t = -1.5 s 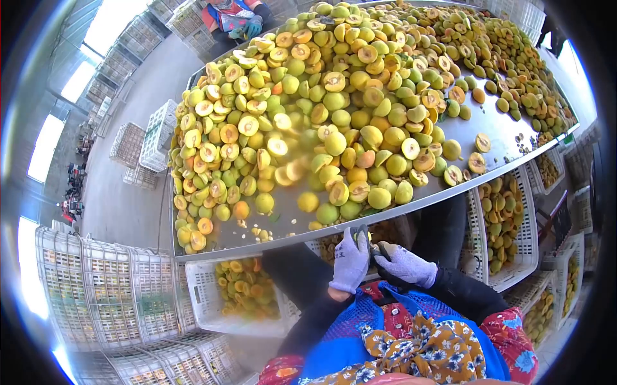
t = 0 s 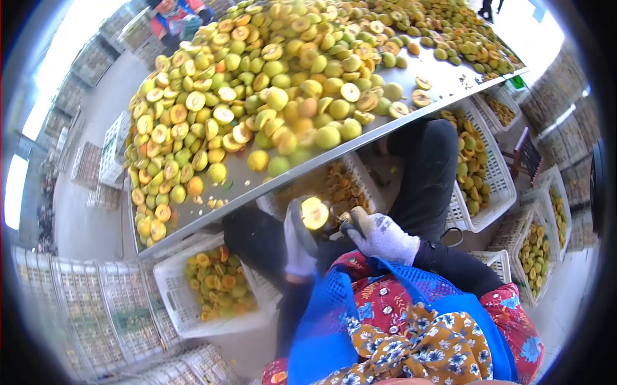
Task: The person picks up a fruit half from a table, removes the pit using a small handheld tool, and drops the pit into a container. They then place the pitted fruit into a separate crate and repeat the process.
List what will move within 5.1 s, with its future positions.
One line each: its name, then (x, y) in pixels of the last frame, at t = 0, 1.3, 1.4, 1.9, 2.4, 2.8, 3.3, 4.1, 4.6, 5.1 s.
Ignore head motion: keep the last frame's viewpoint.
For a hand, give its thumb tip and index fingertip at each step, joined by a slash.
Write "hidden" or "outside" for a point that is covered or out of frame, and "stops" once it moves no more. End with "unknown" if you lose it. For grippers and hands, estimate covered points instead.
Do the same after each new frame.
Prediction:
wooden-handled pitting tool: (343, 219) (351, 204) (354, 207) (364, 209) (361, 204) (335, 197) (342, 189) (329, 188) (330, 192) (334, 197)
yellow-green fruit half: (313, 213) (338, 190) (342, 190) (351, 189) (346, 190) (319, 184) (270, 204) hidden hidden hidden
yellow fruit half: (257, 160) (257, 160) (257, 160) (257, 160) (257, 160) (257, 160) (257, 160) (286, 181) (316, 193) (317, 197)
fruit pit with yellow flesh: hidden hidden hidden hidden hidden hidden hidden (287, 177) (320, 187) (322, 195)
left hand: (308, 207)/(312, 200) (328, 183)/(337, 180) (334, 184)/(339, 182) (346, 182)/(348, 182) (337, 178)/(348, 184) (301, 181)/(318, 181) (261, 196)/(264, 197) (262, 173)/(276, 161) (312, 179)/(317, 175) (301, 188)/(309, 182)
right hand: (347, 230)/(356, 220) (347, 193)/(349, 215) (349, 192)/(348, 214) (359, 195)/(359, 213) (356, 191)/(353, 208) (338, 206)/(337, 207) (345, 197)/(343, 202) (335, 199)/(339, 191) (334, 204)/(342, 194) (339, 210)/(347, 200)

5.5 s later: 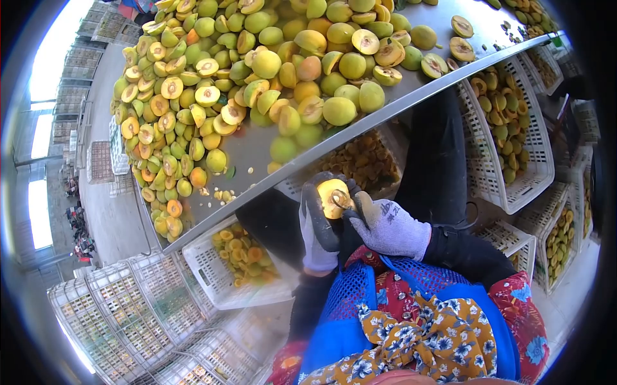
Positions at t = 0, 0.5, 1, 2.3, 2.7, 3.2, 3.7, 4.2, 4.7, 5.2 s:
wooden-handled pitting tool: (348, 204) (368, 214) (371, 202) (367, 194) (357, 206) (357, 209) (358, 212) (374, 220) (379, 220) (358, 186)
yellow fruit half: (334, 197) (353, 190) (235, 230) hidden hidden hidden hidden hidden hidden hidden
green fruit half: (283, 149) (283, 149) (283, 149) (337, 194) (345, 201) (347, 198) (348, 203) (361, 200) (344, 191) hidden
fruit pit with yellow flesh: (339, 198) (354, 201) (349, 186) hidden hidden hidden hidden hidden hidden hidden
fruit pit with yellow flesh: hidden hidden hidden (338, 195) (349, 203) (349, 202) (351, 207) (359, 212) (361, 206) hidden
left hand: (320, 191)/(327, 178) (332, 185)/(350, 175) (238, 221)/(224, 221) (319, 189)/(331, 174) (363, 206)/(342, 183) (333, 192)/(340, 183) (332, 194)/(340, 184) (339, 190)/(362, 184) (327, 182)/(346, 178) (255, 157)/(242, 154)
right hand: (349, 221)/(360, 205) (365, 197)/(368, 218) (372, 186)/(358, 207) (371, 199)/(368, 213) (362, 223)/(369, 205) (357, 220)/(365, 212) (356, 226)/(363, 216) (373, 205)/(368, 227) (384, 206)/(382, 233) (362, 188)/(367, 206)

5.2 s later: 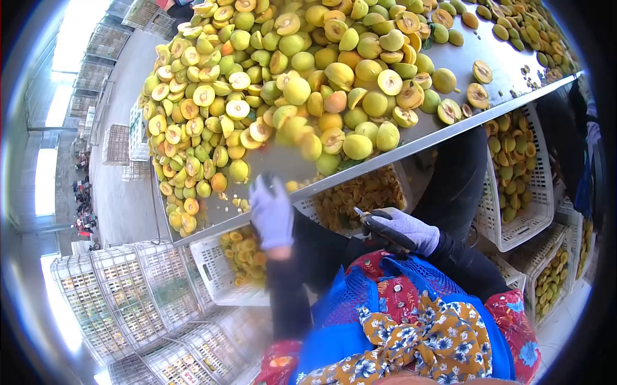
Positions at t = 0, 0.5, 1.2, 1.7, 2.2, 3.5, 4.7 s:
wooden-handled pitting tool: (364, 217) (349, 196) (337, 216) (353, 225) (367, 216) (340, 215) (347, 213)
yellow-green fruit half: (309, 146) (313, 173) (327, 202) (345, 204) (283, 229) hidden hidden
yellow-green fruit half: (238, 171) (238, 171) (238, 171) (238, 171) (238, 171) (333, 205) (339, 202)
fruit pit with yellow flesh: hidden hidden (330, 209) (344, 214) (354, 191) hidden hidden
left hand: (279, 179)/(267, 173) (304, 165)/(314, 159) (311, 201)/(320, 189) (331, 199)/(343, 195) (275, 222)/(272, 212) (316, 194)/(332, 192) (325, 201)/(332, 180)
right hand: (368, 219)/(369, 234) (354, 212)/(360, 200) (335, 224)/(338, 233) (355, 214)/(350, 233) (371, 204)/(365, 227) (341, 233)/(350, 225) (350, 216)/(346, 236)

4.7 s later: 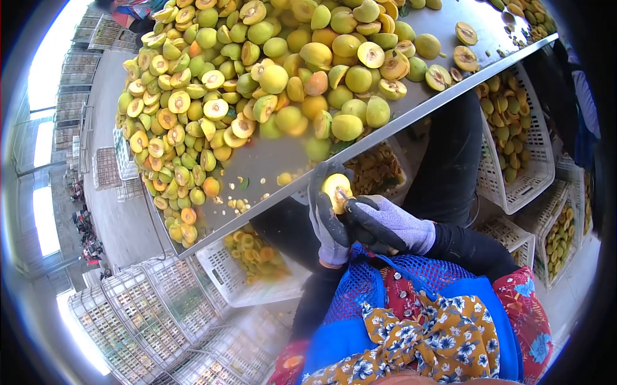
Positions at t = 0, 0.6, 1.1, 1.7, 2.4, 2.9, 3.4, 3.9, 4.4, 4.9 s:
wooden-handled pitting tool: (347, 200) (364, 209) (372, 202) (372, 185) (353, 184) (353, 193) (354, 197) (371, 204) (375, 207) (371, 204)
yellow-green fruit half: (336, 191) (351, 189) (322, 203) hidden hidden hidden hidden hidden hidden hidden
green fruit half: (317, 147) (317, 147) (317, 147) (323, 161) (330, 180) (339, 185) (345, 188) (355, 188) (366, 187) (332, 193)
fruit pit with yellow flesh: hidden hidden hidden hidden (333, 180) (342, 187) (346, 192) (357, 197) (363, 198) (363, 186)
left hand: (321, 192)/(325, 168) (336, 184)/(351, 175) (333, 198)/(321, 186) (324, 145)/(301, 131) (304, 175)/(319, 158) (343, 184)/(327, 164) (337, 176)/(348, 170) (341, 176)/(355, 175) (379, 192)/(367, 177) (335, 182)/(329, 176)
right hand: (351, 204)/(349, 225) (364, 194)/(364, 219) (374, 193)/(374, 216) (376, 189)/(379, 206) (355, 203)/(363, 189) (355, 210)/(361, 200) (357, 209)/(354, 216) (370, 192)/(375, 215) (374, 195)/(385, 216) (378, 199)/(374, 226)

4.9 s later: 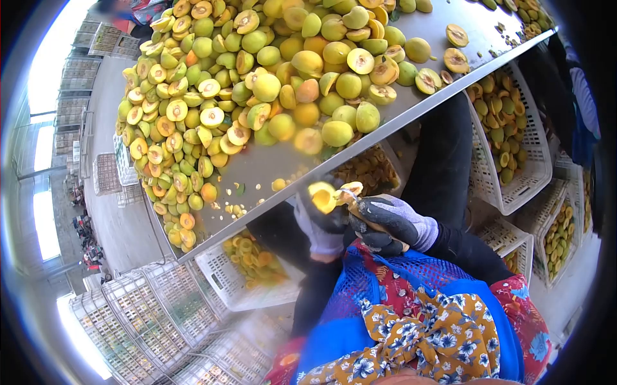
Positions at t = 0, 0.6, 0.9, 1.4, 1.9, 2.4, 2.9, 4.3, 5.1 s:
wooden-handled pitting tool: (358, 208) (365, 209) (350, 185) (341, 196) (349, 198) (351, 203) (351, 203) (366, 209) (339, 201)
yellow-green fruit half: (308, 141) (309, 139) (298, 167) (329, 187) (336, 191) (339, 190) (341, 193) hidden hidden
yellow-green fruit half: (281, 127) (281, 127) (281, 127) (281, 127) (281, 127) (281, 127) (281, 127) (277, 131) (324, 193)
fruit pit with yellow flesh: hidden hidden hidden (333, 192) (340, 194) (342, 198) (344, 198) (353, 196) hidden
left hand: (325, 187)/(319, 181) (313, 141)/(295, 138) (298, 163)/(296, 153) (314, 185)/(315, 176) (327, 188)/(325, 179) (322, 183)/(334, 181) (324, 188)/(334, 186) (284, 137)/(275, 125) (307, 190)/(324, 180)
right hand: (364, 203)/(362, 229) (366, 214)/(364, 220) (356, 204)/(358, 192) (342, 213)/(352, 202) (351, 215)/(362, 201) (352, 221)/(364, 205) (355, 217)/(358, 218) (364, 203)/(363, 217) (343, 220)/(336, 215)

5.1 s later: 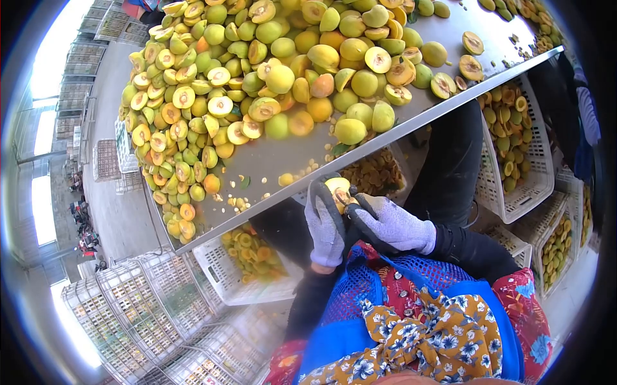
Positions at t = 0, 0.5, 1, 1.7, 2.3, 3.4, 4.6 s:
wooden-handled pitting tool: (351, 200) (366, 206) (359, 208) (358, 193) (350, 206) (378, 212) (361, 198)
yellow fruit half: (253, 127) (253, 127) (253, 127) (275, 174) (339, 196) (368, 189) hidden
left hand: (320, 187)/(336, 177) (325, 183)/(347, 174) (236, 235)/(220, 235) (274, 164)/(278, 160) (324, 186)/(337, 181) (352, 180)/(366, 180) (237, 216)/(220, 214)
right hand: (354, 220)/(348, 214) (368, 193)/(370, 214) (364, 208)/(359, 218) (363, 205)/(366, 194) (357, 228)/(360, 209) (380, 198)/(380, 220) (363, 201)/(368, 211)

